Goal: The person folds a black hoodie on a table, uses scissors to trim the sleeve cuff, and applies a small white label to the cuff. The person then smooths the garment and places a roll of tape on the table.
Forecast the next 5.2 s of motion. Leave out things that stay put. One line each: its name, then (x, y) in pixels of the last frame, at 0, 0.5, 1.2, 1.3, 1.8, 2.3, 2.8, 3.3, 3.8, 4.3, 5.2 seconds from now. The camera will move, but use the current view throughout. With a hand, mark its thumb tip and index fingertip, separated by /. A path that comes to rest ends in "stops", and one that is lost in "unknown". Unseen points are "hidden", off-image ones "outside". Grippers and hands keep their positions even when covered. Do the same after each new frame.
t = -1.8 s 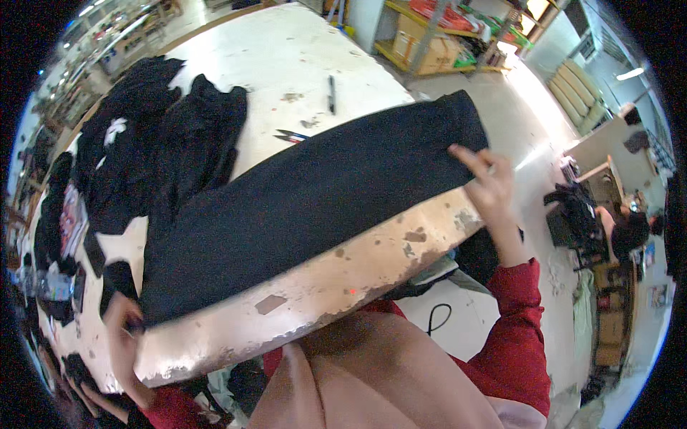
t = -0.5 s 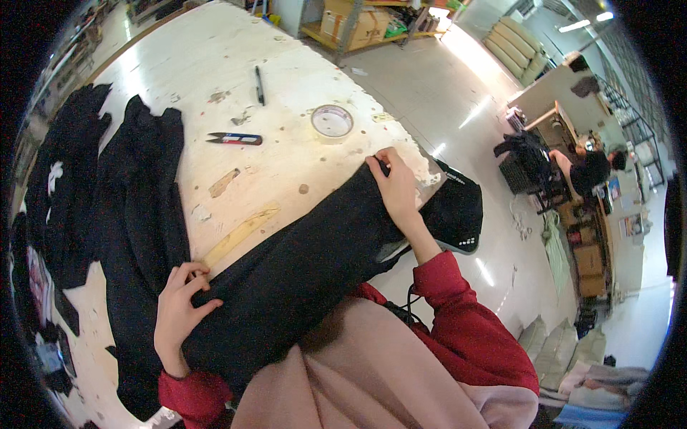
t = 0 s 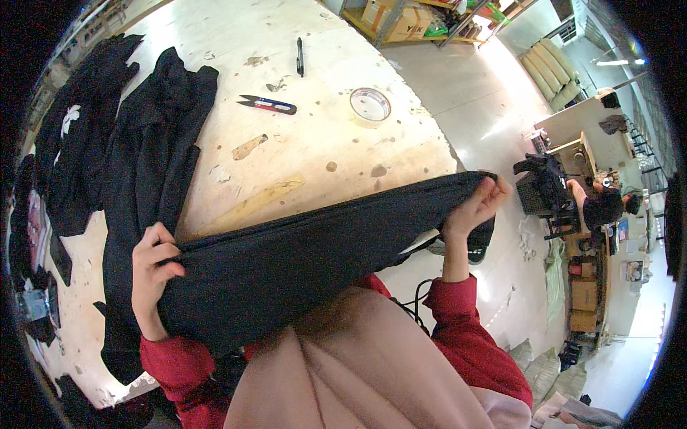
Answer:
black hoodie with white flower print: (209, 268) (186, 248) (154, 227) (153, 226) (153, 211) (137, 186) (153, 211) stops
left hand: (194, 280)/(172, 259) (172, 244)/(150, 240) (179, 272)/(180, 258) (171, 281)/(170, 266) (214, 207)/(194, 185) (153, 252)/(152, 223) (239, 221)/(241, 213) (219, 263)/(218, 235) (201, 206)/(188, 204) (212, 209)/(188, 185) (195, 208)/(181, 186)
right hand: (484, 178)/(484, 173) (431, 130)/(432, 130) (196, 197)/(196, 194) (194, 206)/(193, 190) (179, 153)/(178, 141) (286, 45)/(282, 34) (201, 173)/(195, 160) (223, 227)/(194, 211) (223, 188)/(200, 132) (226, 180)/(193, 136) (215, 187)/(194, 166)

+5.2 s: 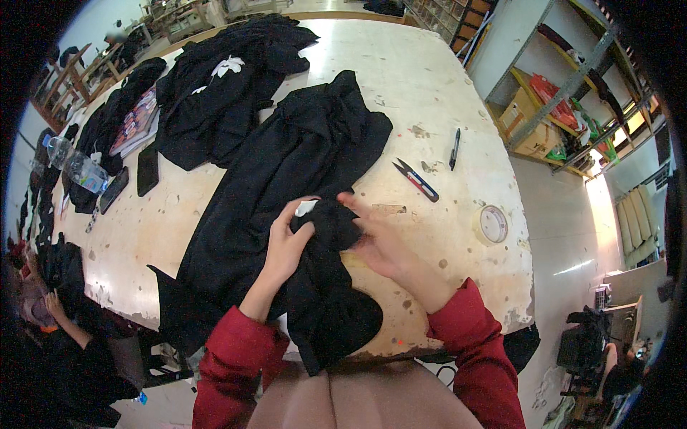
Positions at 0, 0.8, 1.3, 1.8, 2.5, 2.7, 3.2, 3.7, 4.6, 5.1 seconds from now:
black hoodie with white flower print: (274, 204) (271, 222) (251, 247) (240, 264) (285, 276) (301, 270) (292, 285) (299, 292) stops
thread snip scissors: (416, 179) (416, 179) (428, 175) (425, 195) stops
left hand: (316, 230)/(311, 202) (329, 260)/(336, 233) (244, 367)/(238, 348) (203, 337)/(208, 328) (203, 341)/(198, 321) (224, 338)/(200, 314) (203, 354)/(198, 343) (261, 375)/(266, 362) (264, 385)/(261, 368) (250, 376)/(244, 358)
right hand: (347, 227)/(335, 196) (337, 230)/(333, 221) (418, 192)/(430, 173) (371, 167)/(376, 158) (401, 144)/(408, 119) (371, 194)/(374, 170) (347, 180)/(360, 176) (502, 208)/(503, 195) (443, 238)/(445, 227) (383, 201)/(388, 201)

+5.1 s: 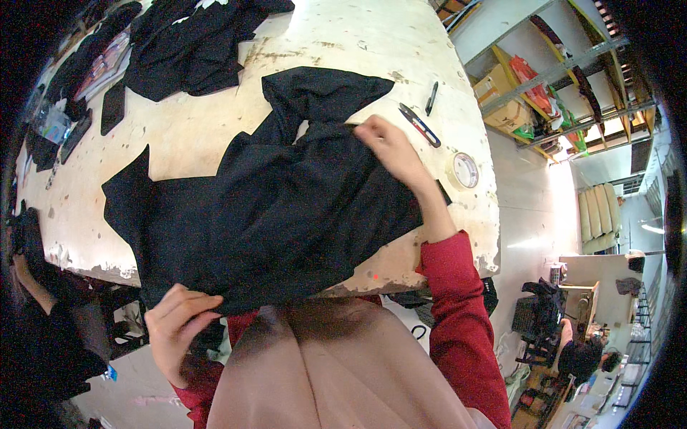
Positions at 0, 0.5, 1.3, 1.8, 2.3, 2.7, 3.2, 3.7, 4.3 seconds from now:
black hoodie with white flower print: (274, 220) (292, 192) (267, 198) (263, 220) (291, 152) (280, 157) (275, 163) (258, 195) (276, 204)
left hand: (220, 319)/(213, 298) (203, 284)/(196, 269) (223, 278)/(206, 266) (115, 263)/(114, 239) (157, 39)/(156, 20) (163, 201)/(155, 181) (161, 219)/(165, 248) (149, 280)/(139, 253) (197, 177)/(190, 151)
right hand: (359, 132)/(363, 135) (477, 94)/(488, 97) (463, 87)/(471, 91) (461, 253)/(452, 226) (434, 72)/(438, 53) (361, 175)/(369, 146) (336, 209)/(336, 213) (435, 211)/(433, 196) (297, 134)/(301, 105)

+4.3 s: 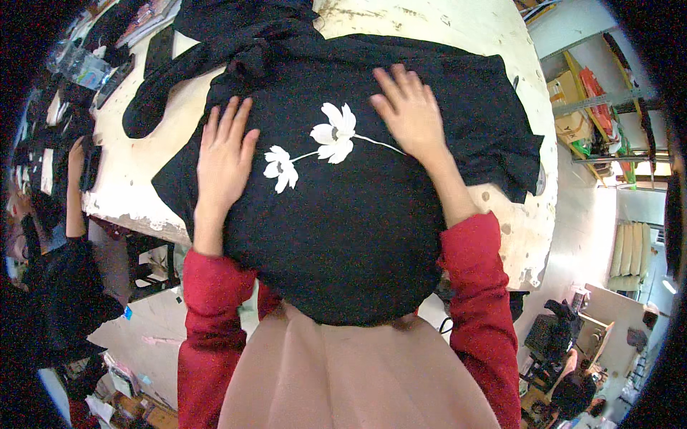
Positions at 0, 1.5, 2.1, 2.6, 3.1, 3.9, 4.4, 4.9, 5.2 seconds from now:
black hoodie with white flower print: (338, 172) (340, 162) (342, 160) (337, 112) (336, 102) (320, 111) (332, 99) (340, 120) (349, 131)
left hand: (253, 130)/(248, 101) (174, 236)/(171, 225) (170, 265)/(176, 262) (163, 120)/(178, 109) (232, 116)/(229, 112) (128, 59)/(137, 49) (198, 191)/(212, 189) (192, 207)/(192, 209) (182, 215)/(186, 215)
right hand: (372, 100)/(379, 70) (463, 233)/(455, 219) (506, 221)/(497, 213) (484, 83)/(468, 72) (415, 151)/(410, 148) (524, 74)/(528, 62) (502, 153)/(500, 148) (475, 183)/(482, 169) (460, 215)/(464, 196)

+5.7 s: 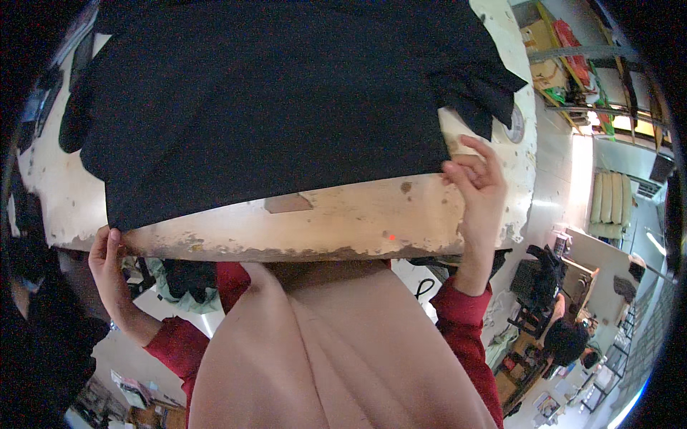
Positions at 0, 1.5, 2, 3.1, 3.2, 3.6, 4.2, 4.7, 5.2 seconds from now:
black hoodie with white flower print: (284, 102) (266, 122) (273, 122) (271, 127) (267, 127) (260, 139) (253, 136) (310, 93) (310, 93)
roll of masking tape: (514, 123) (514, 123) (514, 123) (514, 123) (514, 123) (514, 123) (514, 123) (511, 132) (383, 195)
left hand: (114, 229)/(119, 230) (131, 275)/(136, 274) (108, 214)/(109, 199) (125, 231)/(129, 210) (123, 235)/(126, 214) (159, 292)/(160, 289) (142, 222)/(140, 228) (217, 157)/(209, 119) (367, 233)/(370, 208)
right hand: (446, 165)/(459, 138) (453, 246)/(444, 237) (434, 155)/(428, 146) (476, 131)/(477, 125) (481, 133)/(481, 129) (453, 252)/(450, 241) (437, 151)/(439, 145) (498, 153)/(506, 144) (424, 168)/(398, 136)

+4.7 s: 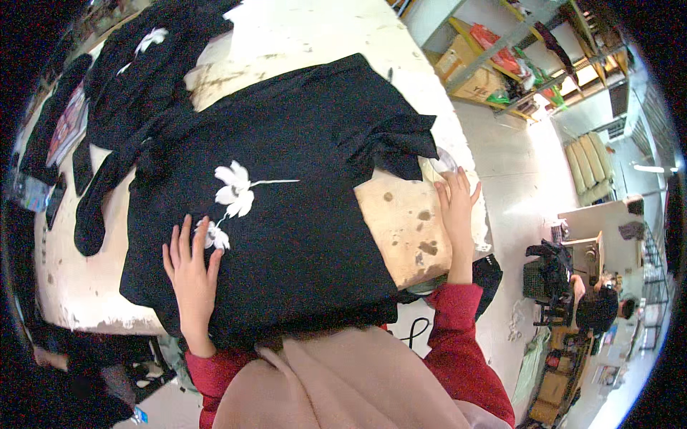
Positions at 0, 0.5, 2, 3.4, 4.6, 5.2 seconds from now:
roll of masking tape: (444, 163) (331, 252) (284, 263) (441, 201) stops
black pen: (390, 74) (390, 74) (390, 74) (390, 74) (419, 160) (346, 201)
small strip of masking tape: hidden hidden (341, 265) (321, 226) (316, 227) (316, 227)
left hand: (215, 250)/(203, 223) (330, 283)/(328, 265) (322, 295)/(323, 297) (315, 259)/(321, 241) (317, 257)/(322, 235) (318, 274)/(321, 245)
right hand: (439, 186)/(445, 175) (356, 225)/(333, 208) (351, 235)/(363, 231) (346, 173)/(358, 148) (396, 184)/(400, 151) (316, 205)/(316, 207)

